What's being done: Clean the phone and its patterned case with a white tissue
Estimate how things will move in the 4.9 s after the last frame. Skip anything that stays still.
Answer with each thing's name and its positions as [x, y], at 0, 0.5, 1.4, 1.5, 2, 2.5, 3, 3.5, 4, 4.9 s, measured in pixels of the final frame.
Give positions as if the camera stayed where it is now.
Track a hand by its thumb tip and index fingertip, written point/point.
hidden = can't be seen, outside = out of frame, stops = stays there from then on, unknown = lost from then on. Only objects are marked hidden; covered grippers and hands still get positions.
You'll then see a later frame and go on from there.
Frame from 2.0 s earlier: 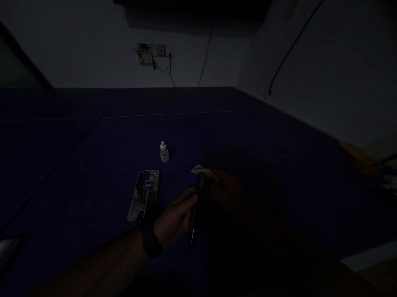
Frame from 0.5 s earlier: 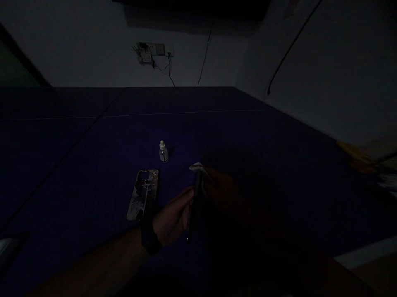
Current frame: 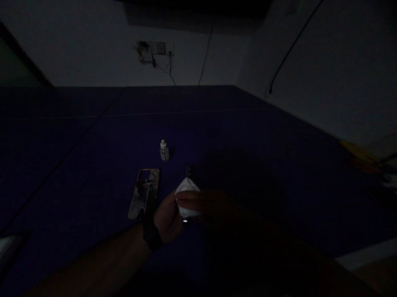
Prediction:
white tissue: [188, 198] [186, 211] [186, 214] [191, 197] [202, 168] [196, 188] [195, 206] [204, 169] [197, 176] [198, 170]
left hand: [189, 184]/[187, 201] [186, 181]/[189, 198] [188, 182]/[194, 196] [192, 185]/[192, 192] [197, 186]/[205, 199] [198, 188]/[197, 199] [183, 180]/[196, 194] [181, 177]/[196, 185] [183, 179]/[195, 178] [184, 179]/[199, 179]
right hand: [196, 217]/[176, 206] [195, 220]/[177, 218] [195, 225]/[179, 223] [198, 212]/[183, 206] [206, 183]/[191, 169] [203, 203]/[186, 195] [204, 227]/[184, 219] [211, 183]/[196, 173] [204, 190]/[187, 181] [207, 184]/[189, 174]

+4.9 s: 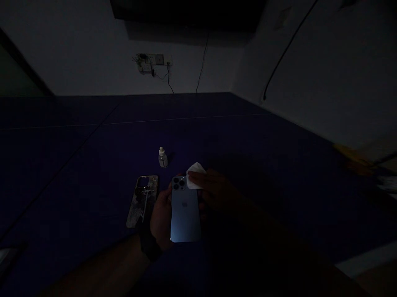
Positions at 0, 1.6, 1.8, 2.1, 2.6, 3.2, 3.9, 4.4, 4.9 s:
white tissue: [196, 176] [192, 175] [191, 178] [190, 179] [195, 180] [195, 180] [194, 181] [187, 185] [190, 184]
right hand: [205, 190]/[187, 180] [195, 191]/[183, 183] [193, 194]/[183, 187] [195, 195]/[183, 188] [198, 197]/[187, 191] [199, 196]/[187, 190] [195, 197]/[186, 192] [192, 202]/[182, 194] [193, 202]/[183, 195]

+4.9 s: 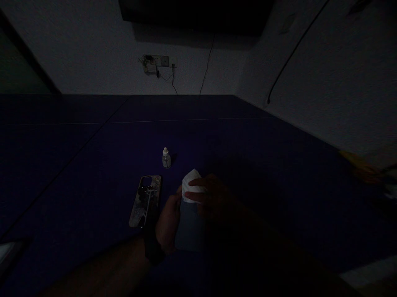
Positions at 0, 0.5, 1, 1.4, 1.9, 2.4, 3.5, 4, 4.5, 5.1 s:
white tissue: [193, 186] [191, 184] [195, 183] [191, 185] [196, 184] [189, 190] [191, 186] [198, 179] [191, 186] [199, 186]
left hand: [189, 192]/[197, 190] [189, 191]/[199, 193] [187, 190]/[198, 188] [189, 190]/[201, 191] [189, 190]/[198, 185] [184, 189]/[195, 189] [179, 185]/[199, 183] [185, 187]/[201, 186] [186, 194]/[192, 193] [179, 186]/[194, 180]
right hand: [196, 204]/[186, 196] [194, 201]/[183, 194] [199, 199]/[188, 192] [195, 200]/[183, 192] [199, 199]/[188, 194] [193, 209]/[179, 197] [196, 203]/[183, 187] [200, 194]/[190, 181] [195, 203]/[183, 194] [202, 201]/[193, 195]

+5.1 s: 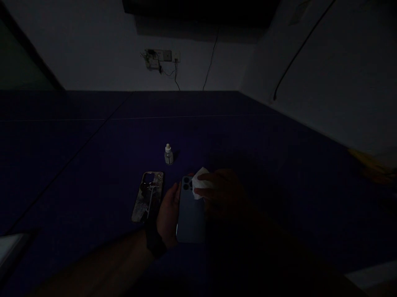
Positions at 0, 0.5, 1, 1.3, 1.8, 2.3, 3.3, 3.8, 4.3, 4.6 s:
white tissue: [202, 182] [197, 176] [189, 189] [197, 185] [201, 176] [201, 175] [197, 178] [197, 174] [194, 185] [188, 186]
left hand: [181, 182]/[196, 177] [186, 183]/[206, 185] [179, 181]/[203, 188] [177, 187]/[197, 197] [178, 179]/[197, 178] [178, 181]/[194, 177] [177, 180]/[193, 175] [178, 180]/[197, 181] [176, 180]/[194, 175] [178, 181]/[199, 180]
right hand: [205, 197]/[195, 192] [201, 191]/[188, 179] [192, 207]/[180, 199] [201, 202]/[188, 196] [206, 192]/[193, 182] [205, 191]/[193, 181] [205, 195]/[193, 184] [205, 192]/[194, 181] [201, 201]/[190, 195] [195, 203]/[182, 195]

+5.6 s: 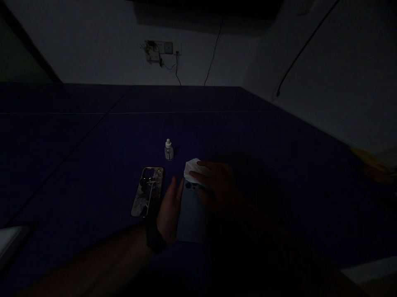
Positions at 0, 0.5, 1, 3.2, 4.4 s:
white tissue: [195, 171] [192, 173] [191, 184] [201, 179] [193, 182]
right hand: [199, 190]/[190, 175] [199, 190]/[189, 179] [198, 199]/[188, 194] [204, 184]/[198, 179] [193, 195]/[188, 189]

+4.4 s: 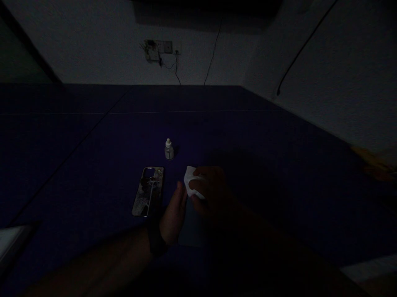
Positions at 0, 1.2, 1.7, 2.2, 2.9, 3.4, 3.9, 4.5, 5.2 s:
white tissue: [194, 181] [194, 182] [194, 183] [199, 184] [193, 182] [200, 181] [203, 177] [195, 178] [191, 183]
right hand: [194, 194]/[188, 188] [196, 196]/[189, 194] [196, 201]/[189, 197] [202, 195]/[198, 194] [194, 190]/[192, 194] [201, 189]/[201, 191] [203, 183]/[203, 182] [200, 180]/[197, 179] [199, 192]/[191, 188]

